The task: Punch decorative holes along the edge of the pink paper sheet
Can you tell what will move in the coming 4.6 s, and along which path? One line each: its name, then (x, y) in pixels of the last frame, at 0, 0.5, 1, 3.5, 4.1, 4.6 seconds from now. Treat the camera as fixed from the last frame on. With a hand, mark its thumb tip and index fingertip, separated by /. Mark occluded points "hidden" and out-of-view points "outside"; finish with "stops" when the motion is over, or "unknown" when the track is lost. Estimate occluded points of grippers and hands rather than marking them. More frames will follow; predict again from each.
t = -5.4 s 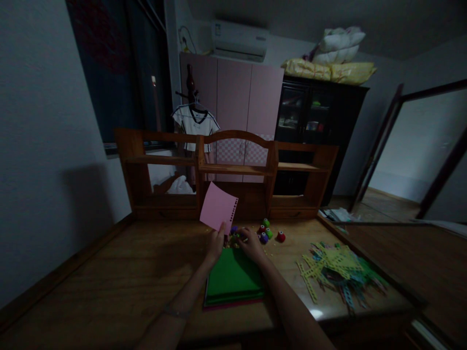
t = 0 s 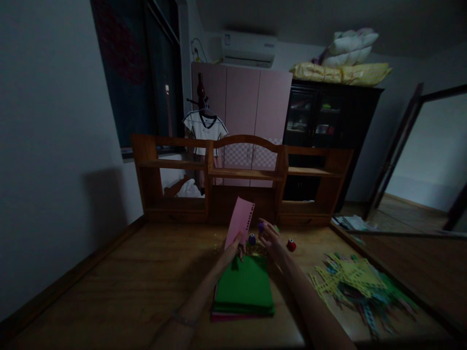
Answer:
pink paper sheet: hidden hidden (235, 217) (250, 227) (245, 222) (238, 220)
purple craft punch: (261, 227) (254, 231) (250, 234) stops
right hand: (267, 227)/(261, 222) (259, 229)/(254, 226) (255, 233)/(251, 232) (248, 241)/(248, 233) stops

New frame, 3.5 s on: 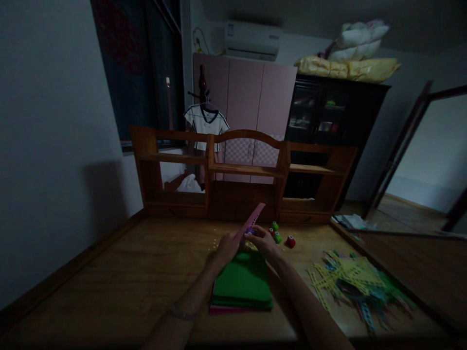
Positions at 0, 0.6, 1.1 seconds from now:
pink paper sheet: (250, 223) (245, 218) (238, 216)

